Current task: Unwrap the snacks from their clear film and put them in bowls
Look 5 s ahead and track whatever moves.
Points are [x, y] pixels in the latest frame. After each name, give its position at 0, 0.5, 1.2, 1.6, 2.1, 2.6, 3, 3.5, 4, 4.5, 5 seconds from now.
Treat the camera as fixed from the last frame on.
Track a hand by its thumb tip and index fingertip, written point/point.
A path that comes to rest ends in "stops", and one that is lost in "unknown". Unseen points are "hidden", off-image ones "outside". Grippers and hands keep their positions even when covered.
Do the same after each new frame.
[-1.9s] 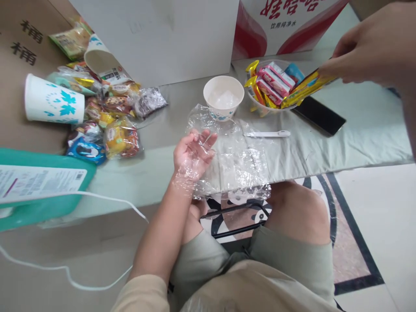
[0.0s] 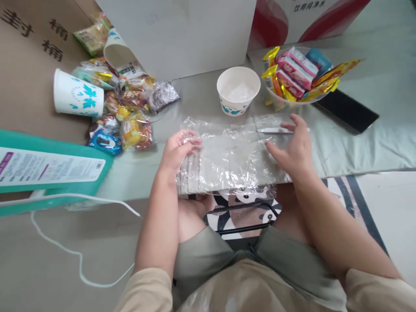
clear film sheet: [231, 156] [236, 147] [237, 156] [235, 142] [240, 156] [235, 155] [247, 162] [240, 150] [250, 148] [264, 133] [254, 142]
left hand: [198, 143]/[195, 136] [193, 132]/[187, 134] [201, 135]/[194, 136] [198, 135]/[195, 125] [191, 128]/[190, 142] [199, 136]/[186, 129] [204, 145]/[202, 139] [197, 122]/[195, 119] [252, 147]/[242, 138] [248, 157]/[246, 145] [238, 155]/[235, 158]
right hand: [265, 143]/[285, 117] [274, 141]/[293, 114] [272, 146]/[275, 153] [271, 157]/[274, 160] [282, 145]/[274, 152] [277, 159]/[265, 163] [309, 139]/[298, 145] [247, 144]/[249, 145] [256, 144]/[257, 147] [267, 160]/[267, 138] [268, 152]/[267, 155]

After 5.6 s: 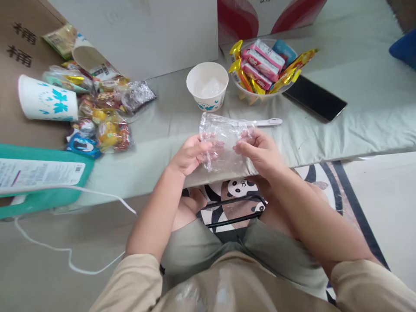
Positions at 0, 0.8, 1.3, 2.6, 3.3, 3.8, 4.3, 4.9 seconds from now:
white paper bowl with blue leaves: [207, 86] [207, 86] [207, 86] [207, 86] [210, 71] [302, 12] outside hidden
clear bowl of snacks: [263, 70] [263, 70] [263, 70] [263, 70] [265, 62] outside outside outside
left hand: [215, 143]/[214, 137] [206, 146]/[206, 140] [224, 155]/[218, 132] [215, 90]/[217, 85] [211, 93]/[203, 92] [289, 41]/[281, 35] [307, 50]/[313, 34] [268, 41]/[269, 42]
right hand: [233, 143]/[240, 140] [238, 138]/[238, 141] [223, 149]/[229, 148] [248, 112]/[248, 112] [261, 91]/[262, 92] [381, 51]/[384, 52] [371, 66]/[372, 65] unknown

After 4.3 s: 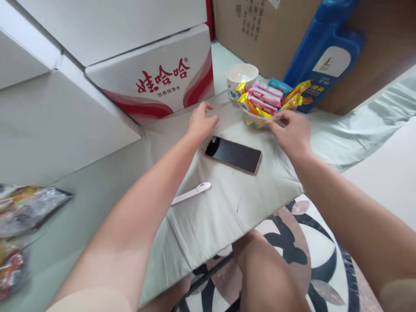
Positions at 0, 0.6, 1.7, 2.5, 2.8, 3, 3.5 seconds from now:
clear bowl of snacks: [266, 104] [175, 85] stops
white paper bowl with blue leaves: outside outside outside outside outside outside [113, 196]
left hand: [215, 120]/[212, 111] [175, 126]/[174, 128] outside outside outside outside outside

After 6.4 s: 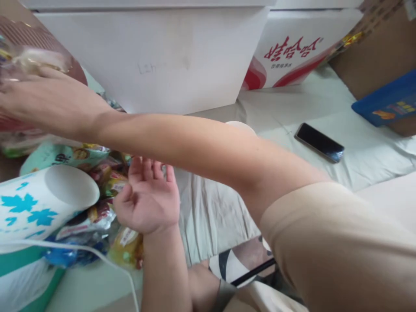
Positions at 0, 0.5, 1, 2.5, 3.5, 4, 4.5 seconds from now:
white paper bowl with blue leaves: [240, 127] [240, 127] [240, 127] [217, 141] [242, 138] stops
pink plastic dish: hidden [98, 127] [307, 101] [271, 125] [281, 116] [340, 76] hidden
left hand: [140, 162]/[152, 150] [57, 240]/[62, 161] unknown

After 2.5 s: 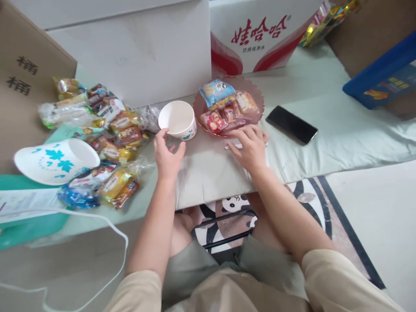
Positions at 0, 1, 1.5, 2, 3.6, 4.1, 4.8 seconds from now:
white paper bowl with blue leaves: [177, 120] [206, 121] stops
pink plastic dish: [229, 107] [251, 101] [268, 57] hidden hidden [282, 74] [249, 96]
pink snack pack: [230, 114] [230, 114] [230, 114] [230, 114] [230, 114] [230, 114] [198, 121]
left hand: [182, 145]/[168, 130] [198, 143]/[194, 136] [162, 143]/[158, 141] [97, 157]/[109, 141] [127, 133]/[151, 131] [207, 138]/[207, 123] [201, 138]/[200, 124]
right hand: [229, 139]/[230, 135] [276, 108]/[282, 106] [284, 90]/[280, 96] unknown

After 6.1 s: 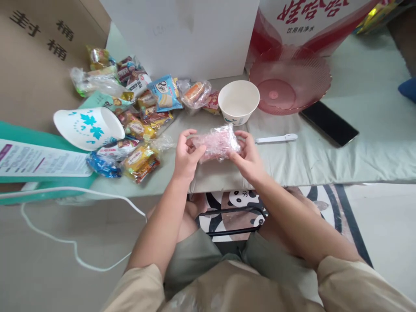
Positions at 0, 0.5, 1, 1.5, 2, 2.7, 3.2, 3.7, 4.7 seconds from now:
pink snack pack: [217, 144] [224, 144] [227, 138] [223, 139] [222, 140] [238, 146] [238, 147] [239, 148] [233, 150]
clear film wrapper: [217, 144] [224, 144] [227, 137] [223, 139] [222, 140] [228, 146] [229, 150] [229, 162] [225, 171]
white utility knife: [277, 139] [277, 139] [261, 138] [259, 146] [298, 145] stops
left hand: [208, 147]/[196, 134] [223, 145]/[210, 134] [228, 147]/[219, 124] [219, 149]/[212, 127] [205, 136]/[206, 134] [202, 140]/[201, 132] [207, 138]/[209, 136] [206, 165]/[197, 178] [204, 135]/[210, 142]
right hand: [225, 150]/[232, 133] [249, 143]/[244, 133] [266, 142]/[258, 140] [261, 148]/[257, 149] [242, 154]/[241, 139] [265, 144]/[262, 131] [262, 144]/[256, 146] [257, 168]/[255, 173] [236, 162]/[231, 142]

